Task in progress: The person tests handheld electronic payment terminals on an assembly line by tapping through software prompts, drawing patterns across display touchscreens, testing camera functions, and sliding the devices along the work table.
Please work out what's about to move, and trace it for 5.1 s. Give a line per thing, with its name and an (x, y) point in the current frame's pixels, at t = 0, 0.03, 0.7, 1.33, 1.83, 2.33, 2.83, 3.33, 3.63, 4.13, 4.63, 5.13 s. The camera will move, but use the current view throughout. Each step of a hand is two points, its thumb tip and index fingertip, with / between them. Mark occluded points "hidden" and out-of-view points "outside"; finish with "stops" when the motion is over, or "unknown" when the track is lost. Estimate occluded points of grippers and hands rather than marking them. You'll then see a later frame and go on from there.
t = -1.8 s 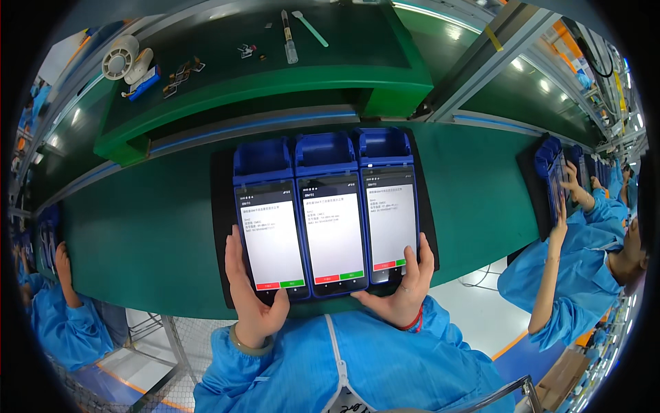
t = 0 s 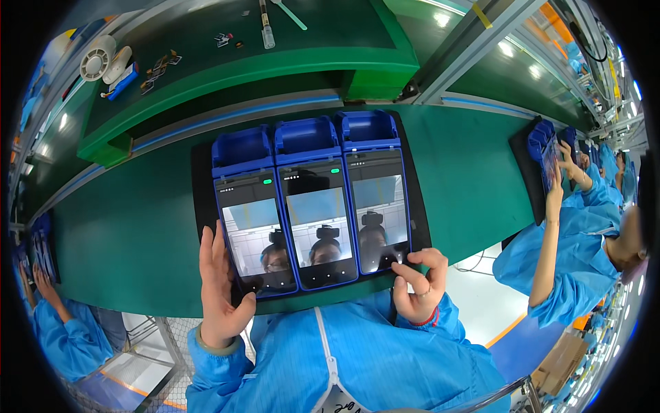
left hand: (245, 301)/(206, 227) (245, 301)/(207, 226) (240, 303)/(206, 225) (249, 294)/(206, 224) (237, 298)/(198, 225) (258, 277)/(198, 230) (240, 283)/(191, 235) (237, 285)/(190, 234) (237, 285)/(191, 236) (228, 292)/(186, 234) (238, 280)/(191, 232) (231, 292)/(187, 232)
right hand: (400, 273)/(399, 263) (397, 277)/(396, 266) (369, 291)/(361, 274) (428, 233)/(439, 207) (432, 222)/(428, 199) (367, 286)/(364, 266) (389, 269)/(386, 252) (399, 257)/(417, 233) (399, 258)/(409, 241) (367, 272)/(363, 257) (350, 277)/(338, 262) (409, 239)/(411, 222)

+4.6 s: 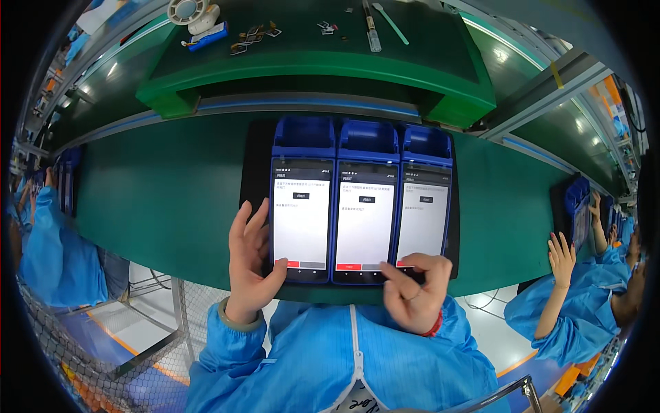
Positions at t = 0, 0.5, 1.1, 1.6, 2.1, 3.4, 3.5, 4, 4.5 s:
blue payment terminal: hidden hidden hidden hidden (86, 185) (86, 185) (86, 185) (103, 186) (129, 179)
blue payment terminal: hidden hidden hidden hidden (100, 182) (100, 182) (100, 182) (124, 184) (166, 175)
blue payment terminal: hidden hidden hidden hidden (137, 193) (137, 193) (137, 193) (167, 187) (245, 175)
black mat: hidden hidden hidden hidden (119, 194) (119, 194) (119, 194) (143, 187) (197, 177)
left hand: (281, 262)/(248, 203) (271, 272)/(243, 202) (268, 277)/(240, 201) (265, 287)/(243, 201) (280, 272)/(253, 199) (106, 184)/(108, 168) (75, 183)/(76, 174) (86, 187)/(101, 190) (102, 163)/(125, 162)
right hand: (391, 283)/(387, 266) (449, 261)/(456, 245) (422, 288)/(425, 274) (404, 292)/(404, 276) (362, 299)/(357, 283) (340, 301)/(329, 303) (343, 301)/(334, 297) (326, 298)/(314, 290) (309, 316)/(293, 310)

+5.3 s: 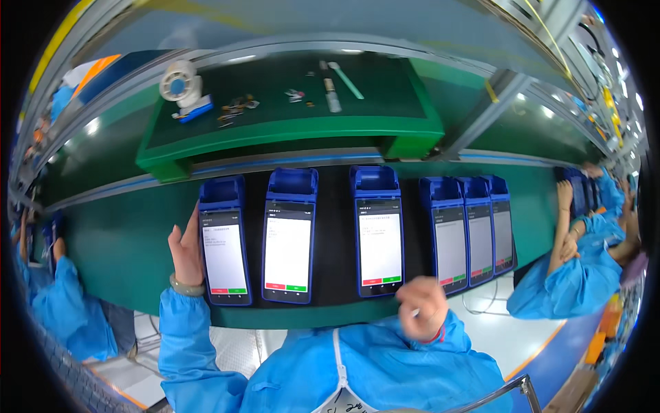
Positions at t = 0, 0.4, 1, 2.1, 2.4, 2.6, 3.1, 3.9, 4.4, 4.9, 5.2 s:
blue payment terminal: (447, 235) (526, 212) stops
blue payment terminal: (476, 231) (544, 210) stops
blue payment terminal: (500, 225) (562, 208) stops
black mat: (464, 233) (522, 213) stops
blue payment terminal: (224, 241) (229, 240) (233, 240) stops
blue payment terminal: (378, 230) (383, 232) (351, 231) (336, 231) stops
left hand: (174, 223)/(203, 201) (190, 225)/(210, 200) (205, 234)/(213, 201) (237, 288)/(209, 234) (242, 284)/(213, 231) (237, 281)/(210, 231) (235, 274)/(214, 225) (237, 245)/(233, 233) (236, 237)/(234, 226) stops
right hand: (404, 300)/(403, 291) (400, 215)/(404, 196) (372, 201)/(373, 181) (360, 294)/(358, 278) (379, 281)/(388, 263) (383, 273)/(395, 257) (372, 265)/(383, 252) stops

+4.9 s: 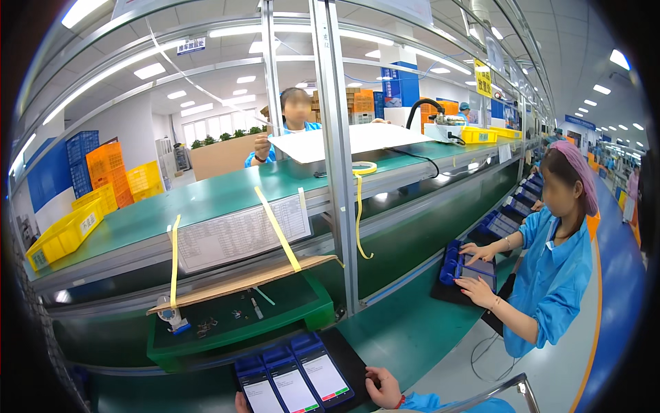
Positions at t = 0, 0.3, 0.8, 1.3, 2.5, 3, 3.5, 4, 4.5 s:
left hand: (257, 410)/(253, 403) (255, 411)/(250, 403) outside/(240, 407) (242, 411)/(238, 401) (254, 410)/(240, 395) outside/(237, 396) outside/(239, 396) stops
right hand: (365, 380)/(366, 367) (366, 381)/(367, 369) (368, 379)/(369, 368) (369, 380)/(369, 370) (371, 381)/(370, 370) (371, 381)/(370, 370) (374, 383)/(373, 371) (366, 395)/(360, 385) (364, 400)/(362, 386)

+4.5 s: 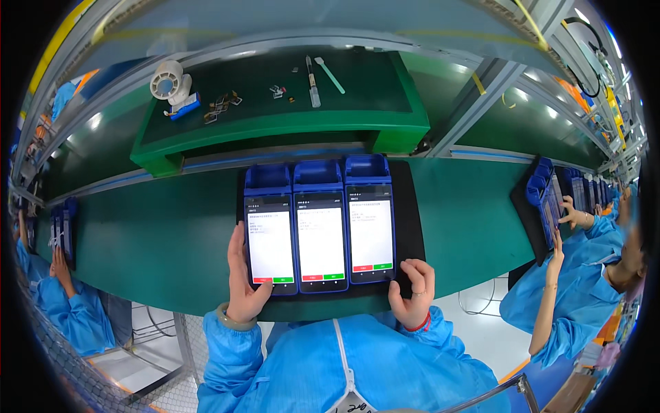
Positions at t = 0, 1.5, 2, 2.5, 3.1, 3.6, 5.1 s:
left hand: (268, 279)/(238, 227) (273, 281)/(238, 228) (267, 284)/(236, 227) (242, 285)/(231, 246) unknown
right hand: (392, 283)/(401, 265) (408, 276)/(419, 251) (400, 274)/(414, 253) (401, 269)/(411, 252) (409, 260)/(416, 245) (412, 253)/(418, 240) (407, 265)/(410, 256)

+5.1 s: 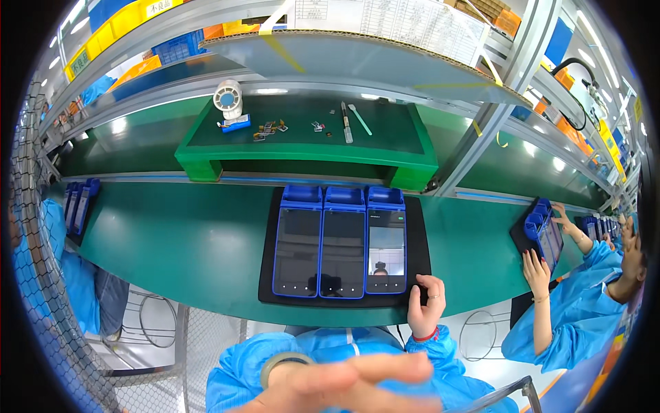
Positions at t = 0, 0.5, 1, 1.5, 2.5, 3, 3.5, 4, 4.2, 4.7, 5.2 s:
left hand: outside/(323, 359) (272, 284)/(252, 243) (280, 290)/(264, 243) (271, 295)/(260, 245) (281, 290)/(263, 234) (284, 288)/(263, 235) (281, 294)/(265, 237) (300, 289)/(271, 241) (294, 290)/(267, 239) (278, 293)/(260, 236) (275, 294)/(259, 236)
right hand: (415, 288)/(418, 278) (414, 295)/(413, 283) (358, 317)/(351, 301) (382, 312)/(381, 293) (403, 300)/(411, 280) (400, 305)/(410, 285) (400, 303)/(402, 286) (387, 304)/(387, 286) (404, 301)/(410, 282) (396, 307)/(396, 291) (382, 307)/(382, 288)

